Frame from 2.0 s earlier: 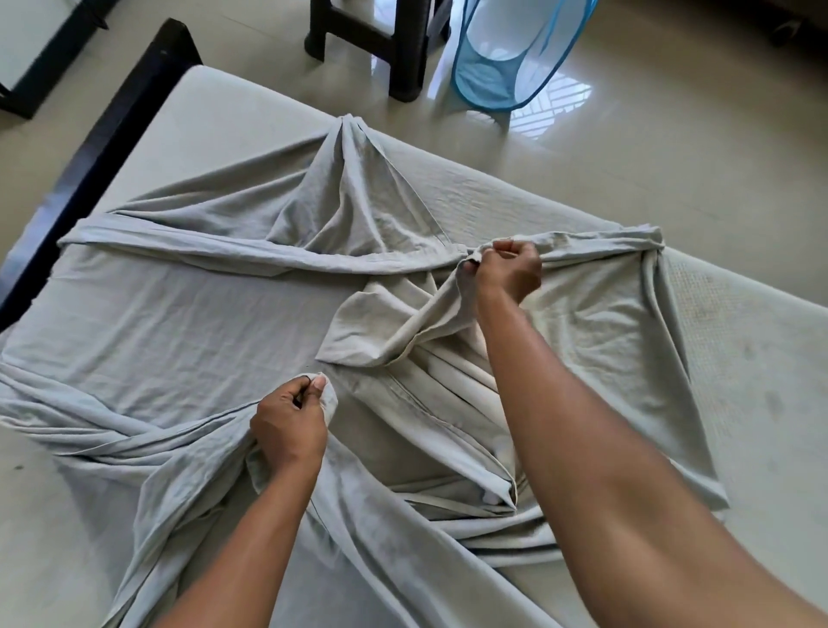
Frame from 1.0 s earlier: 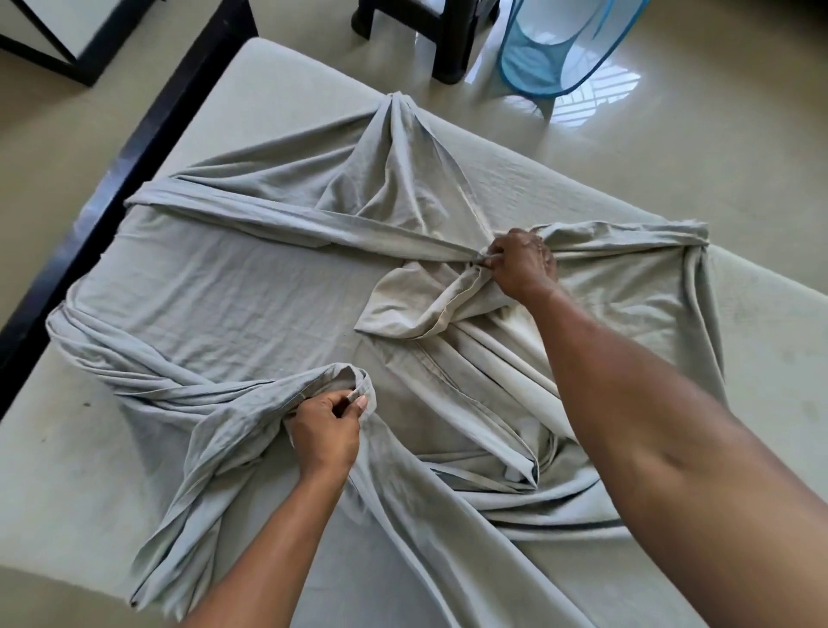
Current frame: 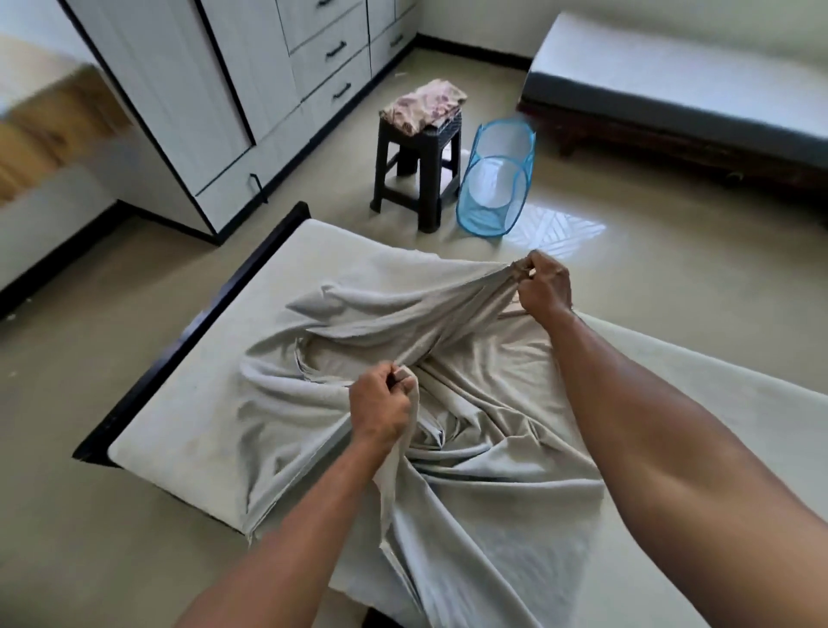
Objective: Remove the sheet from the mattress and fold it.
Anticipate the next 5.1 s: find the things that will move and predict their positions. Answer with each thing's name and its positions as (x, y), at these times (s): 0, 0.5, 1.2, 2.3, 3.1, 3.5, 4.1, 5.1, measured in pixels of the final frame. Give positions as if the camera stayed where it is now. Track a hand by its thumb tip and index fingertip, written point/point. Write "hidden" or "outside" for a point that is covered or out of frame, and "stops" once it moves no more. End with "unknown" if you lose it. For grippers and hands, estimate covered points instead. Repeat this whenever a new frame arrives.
light grey bed sheet: (446, 421) (613, 575) outside outside (728, 621) (715, 594) (602, 559) (430, 559)
left hand: (404, 382)/(402, 388) (573, 432)/(579, 454) unknown
right hand: (521, 276)/(518, 275) (737, 307)/(746, 306) unknown

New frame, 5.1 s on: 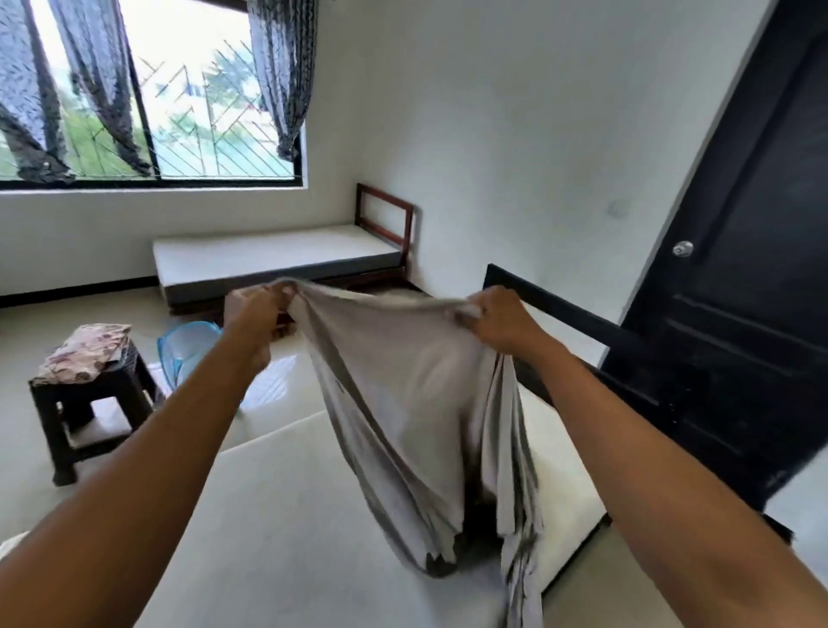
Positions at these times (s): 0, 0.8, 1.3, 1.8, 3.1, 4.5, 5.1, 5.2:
light grey bed sheet: (420, 414) (345, 494) (356, 478) (386, 471) (388, 493) (450, 389) (454, 404) (440, 419)
left hand: (294, 291)/(296, 287) (285, 302)/(289, 296) (288, 350)/(290, 304) (348, 324)/(359, 319) (388, 330)/(387, 322) (416, 355)/(416, 355) (397, 299)/(401, 310) (419, 287)/(419, 300)
right hand: (446, 315)/(484, 327) (293, 338)/(306, 344) (313, 337)/(322, 331) (370, 317)/(371, 316) (390, 303)/(405, 310) (507, 141)/(511, 167) (540, 205)/(546, 226) (493, 245)/(495, 242)

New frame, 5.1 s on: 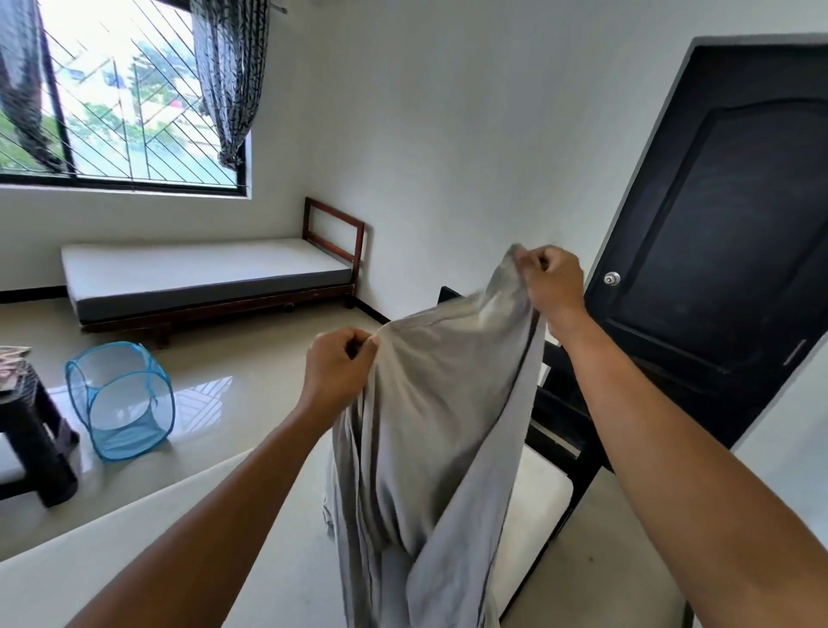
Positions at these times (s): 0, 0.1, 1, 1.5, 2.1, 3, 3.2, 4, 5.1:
light grey bed sheet: (433, 447) (420, 464) (420, 460) (418, 470) (434, 460) (436, 468) (433, 480) (442, 397) (368, 460)
left hand: (374, 337)/(377, 349) (397, 326)/(397, 339) (385, 398)/(370, 385) (374, 399)/(365, 393) (396, 428)/(395, 430) (410, 340)/(407, 351) (441, 341)/(426, 339) (398, 283)/(394, 265) (307, 296)/(307, 293)
right hand: (515, 248)/(519, 268) (471, 286)/(473, 282) (448, 249)/(450, 245) (461, 260)/(464, 259) (470, 266)/(473, 262) (465, 342)/(455, 294) (441, 360)/(458, 361) (525, 254)/(510, 249) (432, 407)/(442, 366)

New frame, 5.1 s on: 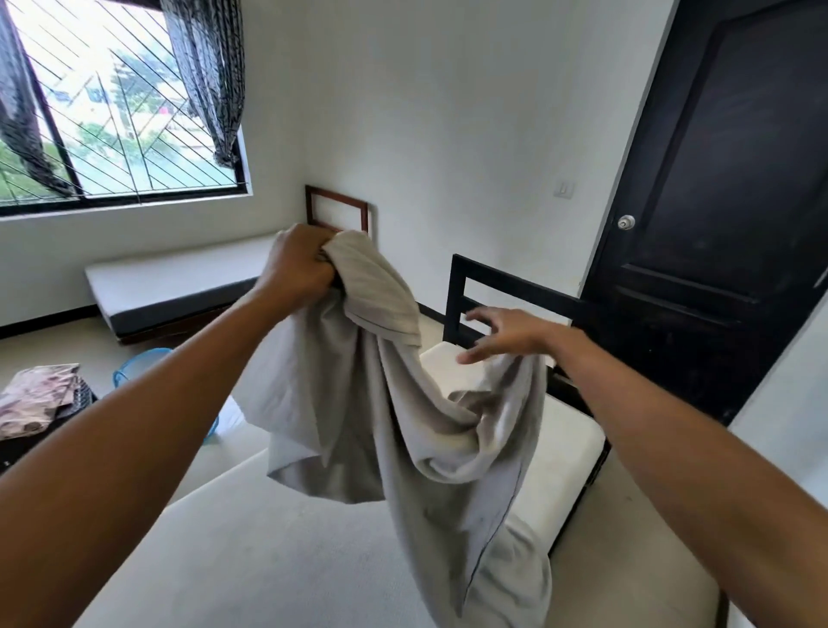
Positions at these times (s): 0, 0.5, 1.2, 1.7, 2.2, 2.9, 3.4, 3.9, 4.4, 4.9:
light grey bed sheet: (408, 414) (431, 389) (445, 366) (387, 408) (426, 208) (427, 195) (406, 255) (400, 460) (396, 523) (381, 541)
left hand: (329, 271)/(329, 268) (347, 340)/(322, 323) (318, 240)/(320, 247) (260, 294)/(282, 304) (318, 27)/(343, 27) (358, 9)/outside (293, 72)/(292, 67) (270, 462)/(284, 451) (340, 616)/(333, 607) (243, 585)/(253, 575)
right hand: (460, 361)/(465, 325) (522, 281)/(519, 290) (507, 351)/(524, 342) (468, 265)/(443, 268) (506, 6)/outside (529, 50)/(521, 43) (556, 120)/(542, 100) (552, 456)/(557, 457) outside/(341, 595) (434, 586)/(408, 593)

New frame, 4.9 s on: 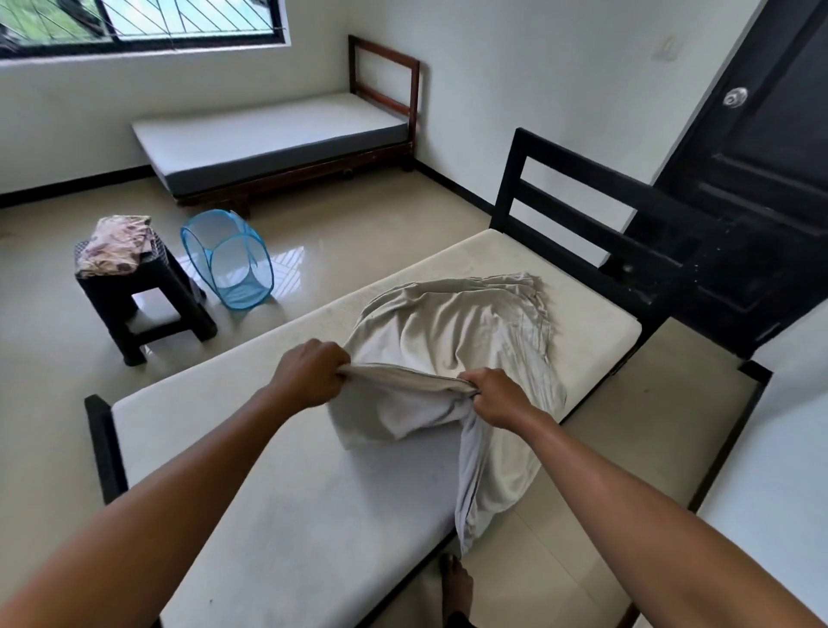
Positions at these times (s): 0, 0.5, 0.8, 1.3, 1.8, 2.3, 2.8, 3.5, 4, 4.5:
light grey bed sheet: (446, 363) (462, 409) (477, 378) (552, 273) (562, 291) (514, 252) (539, 228) (478, 272) (491, 229) (515, 222)
left hand: (337, 377)/(343, 373) (413, 321)/(419, 314) (435, 316)/(430, 297) (456, 278)/(465, 281) (560, 197)/(548, 201) (430, 235)/(435, 241) (428, 154)/(435, 157) (414, 203)/(418, 192) (418, 241)/(415, 229) (371, 260)/(376, 266)
right hand: (487, 401)/(465, 403) (433, 331)/(434, 325) (448, 265)/(450, 277) (654, 90)/(675, 125) (557, 208)/(562, 216) (519, 125)/(542, 132) (671, 83)/(681, 103) (484, 141)/(504, 142) (536, 63)/(561, 85) (619, 21)/(631, 59)

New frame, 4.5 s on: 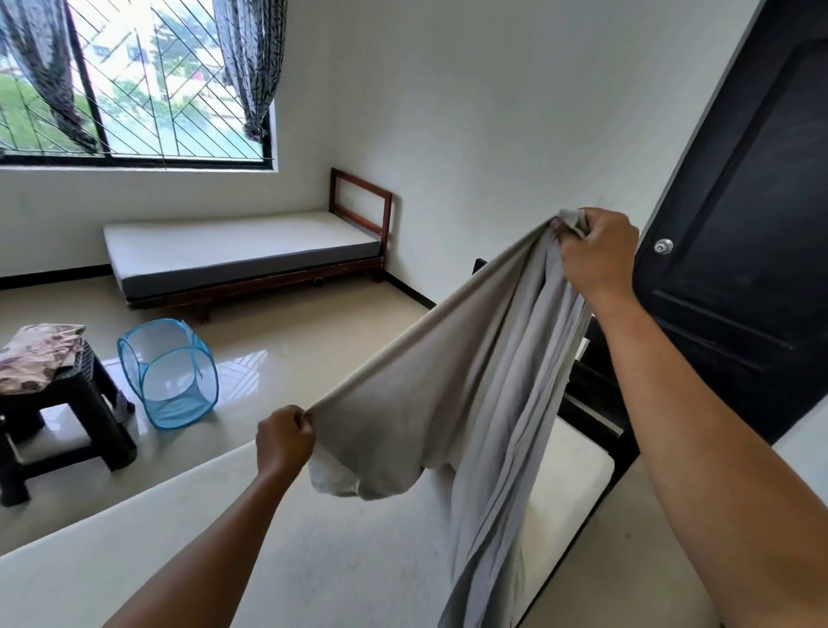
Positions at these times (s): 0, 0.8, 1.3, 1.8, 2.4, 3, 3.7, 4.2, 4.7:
light grey bed sheet: (466, 395) (455, 444) (459, 440) (457, 438) (441, 442) (446, 410) (419, 453) (373, 484) (337, 391)
left hand: (304, 420)/(309, 427) (418, 431)/(405, 398) (342, 459)/(344, 459) (360, 462)/(360, 465) (310, 471)/(313, 483) (236, 397)/(239, 403) (212, 459)/(219, 458) (332, 342)/(312, 353) (262, 143)/(264, 145)
right hand: (557, 217)/(573, 249) (482, 262)/(483, 266) (515, 250)/(535, 276) (503, 239)/(533, 263) (492, 248)/(509, 264) (546, 229)/(559, 257) (509, 270)/(523, 288) (342, 379)/(341, 372) (308, 169)/(310, 170)

